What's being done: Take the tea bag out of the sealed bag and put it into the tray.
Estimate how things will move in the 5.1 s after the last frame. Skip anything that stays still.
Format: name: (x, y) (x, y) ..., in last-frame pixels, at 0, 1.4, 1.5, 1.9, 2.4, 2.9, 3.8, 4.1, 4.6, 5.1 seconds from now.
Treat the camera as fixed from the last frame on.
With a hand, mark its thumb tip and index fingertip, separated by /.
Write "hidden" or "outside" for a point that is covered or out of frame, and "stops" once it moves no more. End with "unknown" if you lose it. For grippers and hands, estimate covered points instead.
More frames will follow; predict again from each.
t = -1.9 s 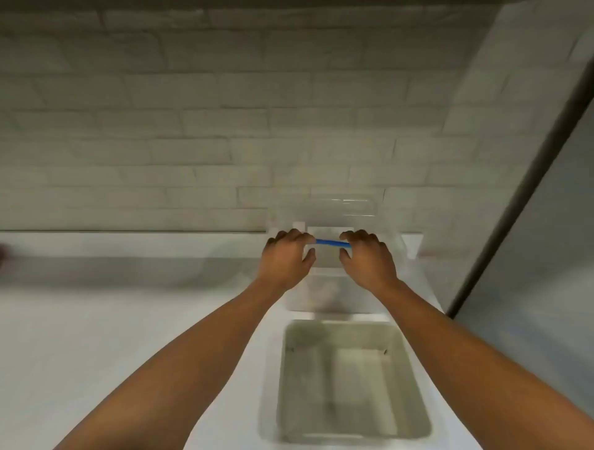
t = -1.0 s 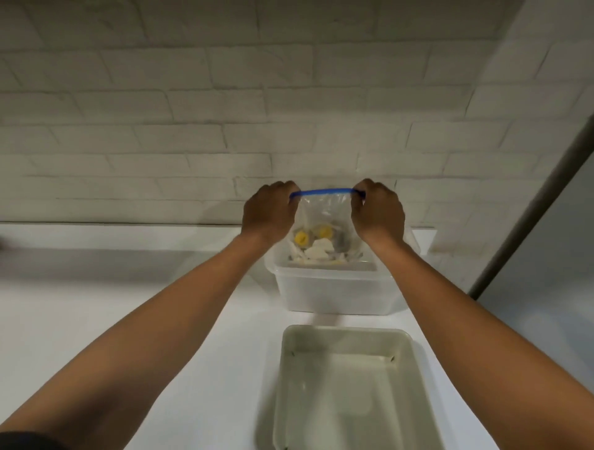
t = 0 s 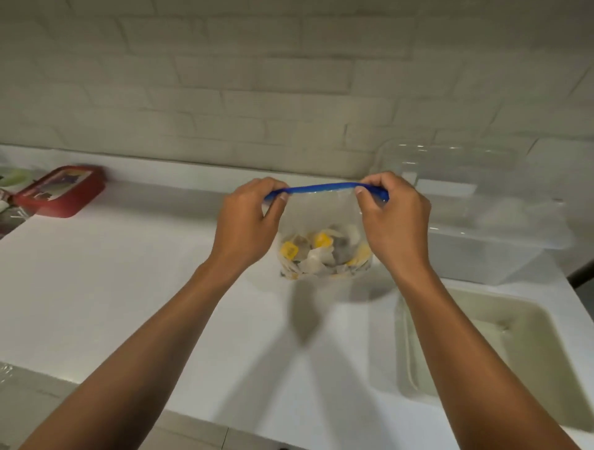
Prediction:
clear zip bag with blue seal: (325, 234) (287, 303) (290, 306) (297, 307) (286, 305) (299, 308) (277, 332) (282, 320) (276, 322) (292, 311)
left hand: (281, 192)/(286, 191) (338, 289)/(338, 292) (330, 289)/(332, 291) (283, 283)/(287, 283) (239, 283)/(244, 282) (285, 291)/(284, 297) (288, 316)/(289, 316) (278, 304)/(268, 309) (257, 288)/(270, 288) (275, 289)/(250, 271)
right hand: (362, 186)/(361, 187) (352, 298)/(344, 296) (350, 299)/(345, 296) (355, 297)/(348, 295) (359, 302)/(353, 301) (296, 292)/(294, 306) (280, 299)/(282, 308) (307, 296)/(303, 305) (310, 314)/(311, 250) (302, 268)/(305, 277)

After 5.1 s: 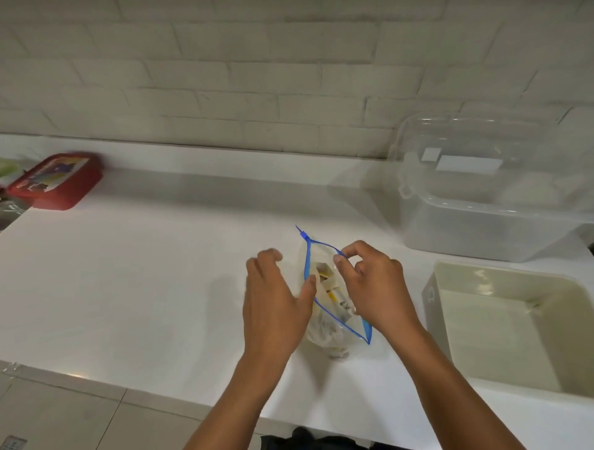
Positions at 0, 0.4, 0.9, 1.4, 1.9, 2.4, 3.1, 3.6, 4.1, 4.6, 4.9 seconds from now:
clear zip bag with blue seal: (331, 299) (329, 302) (322, 299) (327, 318) (333, 319) (329, 315) (336, 304) (338, 305) (335, 311) stops
left hand: (311, 277)/(283, 259) (296, 280)/(305, 283) (288, 270)/(292, 275) (315, 260)/(315, 255) (308, 277)/(309, 280) (308, 265)/(319, 261) (309, 277)/(306, 265) (301, 284)/(306, 282) (298, 294)/(315, 294) (325, 296)/(327, 282) (346, 303)/(341, 273)
right hand: (339, 253)/(342, 263) (350, 260)/(353, 274) (342, 264)/(338, 250) (327, 253)/(304, 255) (330, 254)/(314, 253) (319, 265)/(323, 247) (378, 273)/(366, 254) (330, 311)/(325, 307) (339, 302)/(335, 298) (347, 284)/(344, 278) (337, 283)/(337, 275)

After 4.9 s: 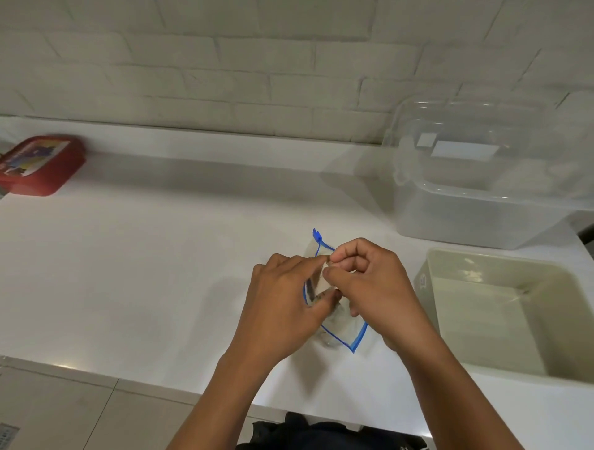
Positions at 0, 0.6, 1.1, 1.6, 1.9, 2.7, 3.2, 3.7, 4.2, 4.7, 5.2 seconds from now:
tea bag with yellow tag: (322, 280) (299, 274) (296, 280) (311, 274) (318, 271) (414, 254) (441, 290) (448, 302) (449, 306) (459, 299) (498, 286)
tea bag with yellow tag: hidden hidden hidden (331, 296) (350, 280) (468, 258) (445, 292) (426, 277) stops
left hand: (337, 290)/(333, 260) (307, 265)/(310, 262) (305, 278)/(309, 272) (314, 274)/(317, 269) (318, 261)/(317, 256) (419, 245)/(422, 248) (445, 286)/(444, 286) (455, 300)/(451, 299) (455, 305)/(456, 305) (466, 297)/(463, 297) (505, 282)/(500, 280)
right hand: (329, 270)/(329, 262) (338, 268)/(324, 273) (318, 288)/(315, 288) (338, 283)/(332, 282) (367, 266)/(348, 268) (479, 249)/(483, 254) (450, 287)/(445, 289) (441, 274)/(429, 273) (450, 286)/(458, 290) (462, 286)/(464, 301) (514, 292)/(514, 286)

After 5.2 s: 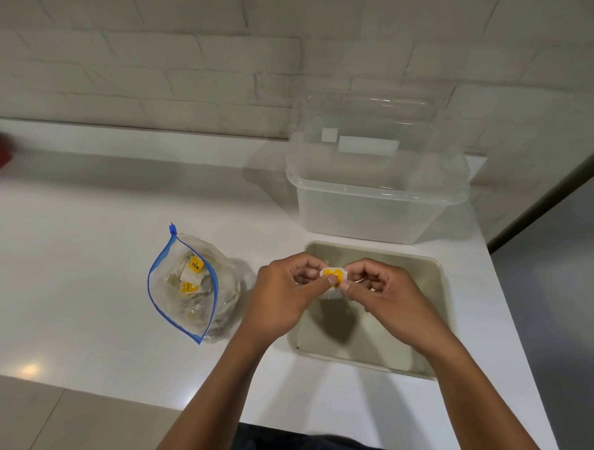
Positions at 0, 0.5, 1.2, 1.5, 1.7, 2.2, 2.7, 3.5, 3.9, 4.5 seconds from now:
clear zip bag with blue seal: (194, 287) (194, 287) (194, 287) (194, 287) (194, 287) (194, 287) (194, 287) (194, 287) (185, 290) (173, 286)
left hand: (334, 275)/(331, 273) (298, 292)/(295, 276) (293, 294)/(292, 281) (293, 294)/(292, 282) (293, 294)/(291, 282) (293, 294)/(291, 281) (295, 290)/(289, 272) (160, 282)/(170, 265) (147, 314)/(173, 283) (114, 303)/(151, 280)
right hand: (341, 285)/(338, 279) (344, 278)/(343, 281) (350, 274)/(339, 277) (348, 275)/(338, 278) (341, 271)/(338, 280) (338, 279)/(340, 287) (341, 277)/(343, 282) (182, 282)/(168, 281) (201, 305)/(202, 285) (191, 277)/(182, 284)

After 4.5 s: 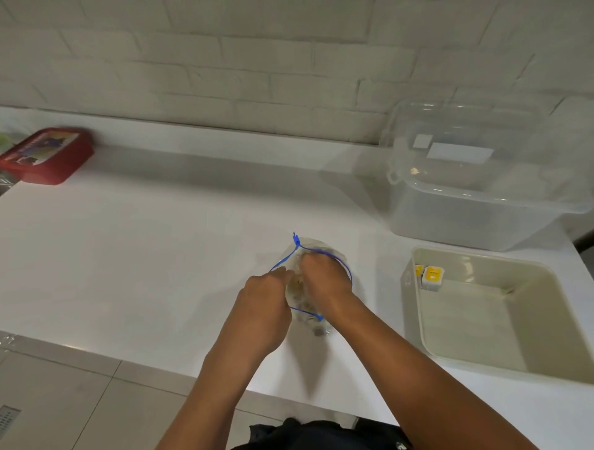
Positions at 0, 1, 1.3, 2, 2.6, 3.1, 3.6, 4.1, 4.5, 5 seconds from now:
tea bag with loose yellow tag: hidden (309, 277) (286, 283) (275, 290) (279, 290) (288, 276) (339, 256) (430, 273) (463, 285) (452, 282)
tea bag with yellow tag: hidden hidden hidden hidden hidden (318, 270) (357, 273) (452, 278) (479, 285) (464, 291)
left hand: (269, 295)/(291, 275) (307, 280)/(311, 271) (285, 281)/(289, 283) (279, 284)/(281, 286) (283, 283)/(285, 287) (294, 271)/(297, 275) (338, 255)/(345, 258) (424, 269)/(427, 277) (457, 277)/(458, 280) (444, 276)/(450, 278)
right hand: (312, 275)/(311, 280) (322, 265)/(314, 266) (326, 301)/(312, 297) (312, 283)/(311, 288) (319, 274)/(317, 282) (323, 267)/(320, 278) (363, 265)/(352, 261) (466, 271)/(464, 272) (482, 286)/(476, 280) (472, 287)/(464, 287)

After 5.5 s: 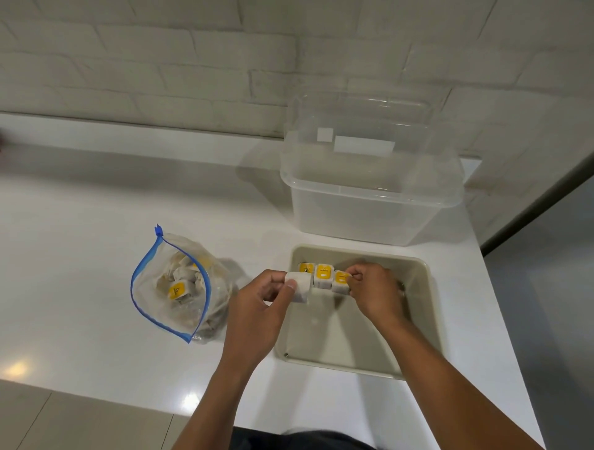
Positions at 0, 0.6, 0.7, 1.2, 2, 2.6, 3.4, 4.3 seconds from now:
tea bag with loose yellow tag: (298, 287) (303, 288) (308, 288) (344, 283) (363, 290) (361, 288) (362, 283) (362, 283)
left hand: (291, 281)/(296, 285) (298, 284)/(303, 287) (302, 283)/(307, 286) (336, 279)/(338, 279) (329, 285)/(332, 284) (319, 280)/(324, 279) stops
right hand: (351, 282)/(342, 282) (348, 273)/(357, 288) (354, 273)/(361, 287) (348, 298)/(342, 286) (376, 296)/(369, 301) (374, 289)/(371, 294) (369, 280)/(371, 294) (377, 274)/(381, 288)

